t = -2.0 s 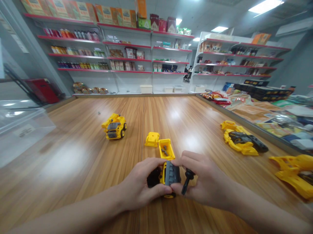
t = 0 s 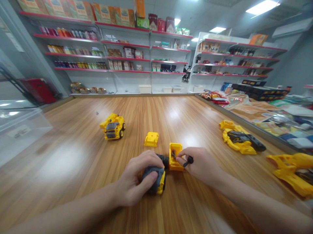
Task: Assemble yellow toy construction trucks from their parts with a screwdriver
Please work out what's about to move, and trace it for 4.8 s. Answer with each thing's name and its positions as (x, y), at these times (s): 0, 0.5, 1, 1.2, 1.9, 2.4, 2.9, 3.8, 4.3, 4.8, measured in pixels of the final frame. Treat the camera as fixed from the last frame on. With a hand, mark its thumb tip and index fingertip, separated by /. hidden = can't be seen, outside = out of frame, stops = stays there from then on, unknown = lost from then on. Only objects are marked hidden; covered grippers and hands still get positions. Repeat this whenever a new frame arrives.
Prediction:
yellow toy truck with grey cab and black chassis: (156, 175) (157, 176) (158, 174) (159, 174) (162, 169) (163, 169) stops
small black screwdriver: (188, 161) (187, 161) (187, 160) (186, 160) (190, 174) (188, 179) (186, 180) (188, 181) (188, 183) (187, 184)
left hand: (155, 175)/(163, 171) (157, 172)/(163, 172) (158, 167)/(163, 169) (156, 166)/(161, 168) (162, 177)/(162, 153) (163, 176)/(166, 159) (160, 169)/(164, 154) (162, 170)/(164, 158) (160, 169)/(160, 156) (159, 170)/(161, 159)
right hand: (181, 158)/(179, 160) (181, 159)/(178, 159) (181, 158)/(179, 159) (181, 158)/(179, 159) (174, 170)/(169, 155) (171, 177)/(165, 158) (170, 177)/(166, 160) (173, 176)/(168, 160) (172, 178)/(168, 160) (171, 179)/(165, 159)

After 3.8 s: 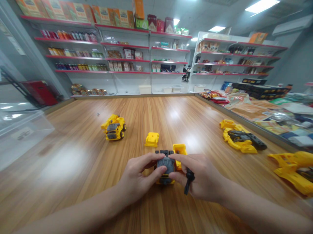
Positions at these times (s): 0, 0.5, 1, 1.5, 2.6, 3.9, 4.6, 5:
yellow toy truck with grey cab and black chassis: (166, 168) (166, 168) (166, 168) (166, 169) (164, 168) (157, 176) stops
small black screwdriver: (189, 181) (189, 183) (188, 183) (187, 179) (189, 169) (180, 170) (177, 179) (178, 181)
left hand: (163, 170)/(165, 158) (161, 169)/(161, 156) (160, 170)/(162, 159) (165, 180)/(167, 161) (156, 167)/(163, 160) (163, 186)/(168, 172) (162, 184)/(168, 175) (161, 188)/(168, 176)
right hand: (173, 175)/(169, 160) (173, 178)/(168, 160) (172, 178)/(166, 159) (172, 180)/(169, 163) (176, 169)/(173, 161) (170, 175)/(167, 171) (170, 182)/(166, 181) (173, 184)/(168, 186)

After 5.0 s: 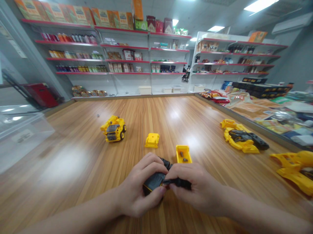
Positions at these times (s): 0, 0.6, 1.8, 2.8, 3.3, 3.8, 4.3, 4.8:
yellow toy truck with grey cab and black chassis: (156, 179) (156, 179) (154, 173) (155, 171) (155, 171) (154, 175) stops
small black screwdriver: (179, 183) (180, 179) (181, 173) hidden hidden (177, 178) (178, 176) (177, 167)
left hand: (162, 190)/(169, 178) (162, 188)/(168, 178) (159, 175)/(164, 172) (159, 175)/(164, 174) (160, 175)/(165, 173) (161, 180)/(165, 177) (160, 177)/(165, 175) (163, 178)/(167, 175)
right hand: (174, 186)/(169, 189) (174, 185)/(169, 188) (178, 179)/(181, 184) unknown

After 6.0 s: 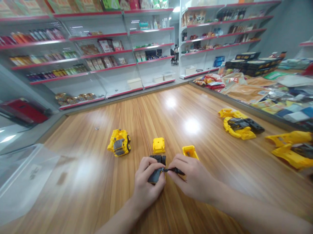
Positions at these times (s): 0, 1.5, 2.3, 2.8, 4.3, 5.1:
small black screwdriver: (175, 170) (177, 173) (178, 174) (179, 174) (178, 175) (180, 181)
left hand: (162, 173)/(165, 168) (165, 177)/(168, 172) (166, 177)/(168, 172) (167, 177)/(168, 171) (165, 177)/(168, 172) (166, 177)/(168, 174)
right hand: (172, 172)/(171, 173) (173, 176)/(170, 176) (173, 175)/(170, 176) (173, 174)/(172, 177) (172, 175)/(174, 182) (170, 173)/(173, 185)

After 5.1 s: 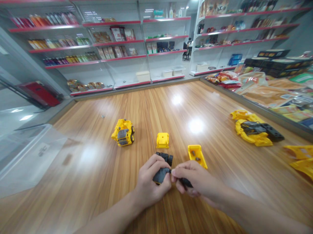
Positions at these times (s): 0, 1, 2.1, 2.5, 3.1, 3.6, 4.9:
small black screwdriver: (184, 181) (183, 177) (175, 147) (171, 149) (169, 173) (173, 169) (191, 142)
yellow toy truck deck plate: (162, 140) (162, 140) (162, 140) (162, 140) (162, 140) (162, 140) (175, 155)
left hand: (168, 174)/(171, 172) (167, 176)/(171, 172) (159, 173)/(166, 167) (161, 173)/(164, 168) (161, 172)/(164, 171) (164, 175)/(167, 172) (157, 171)/(161, 155)
right hand: (173, 170)/(175, 183) (176, 176)/(176, 181) (178, 150)/(175, 149) (170, 150)/(170, 149) (168, 175)/(169, 176) (166, 170)/(170, 179) (178, 144)/(178, 147)

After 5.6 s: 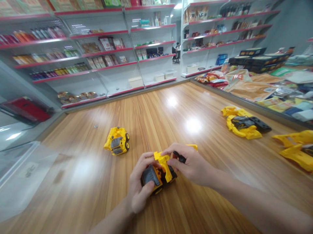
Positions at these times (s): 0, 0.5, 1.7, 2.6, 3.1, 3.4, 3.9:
yellow toy truck with grey cab and black chassis: (156, 177) (155, 177) (158, 182) (162, 185) (166, 177) (165, 174) (152, 165)
small black screwdriver: (179, 157) (175, 168) (176, 163) (177, 169) (194, 151) (192, 153) (190, 148)
yellow toy truck deck plate: (164, 165) (161, 177) (169, 174) (170, 177) (172, 166) (171, 164) (156, 146)
left hand: (155, 183)/(158, 165) (156, 183)/(160, 165) (156, 179)/(157, 178) (159, 181)/(166, 181) (169, 188)/(173, 173) (168, 183)/(171, 170) (151, 159)/(152, 159)
right hand: (168, 161)/(163, 157) (168, 168)/(158, 160) (180, 163)/(179, 165) (176, 168)/(174, 168) (193, 154)/(196, 154) (194, 156)/(196, 156) (190, 149)/(192, 150)

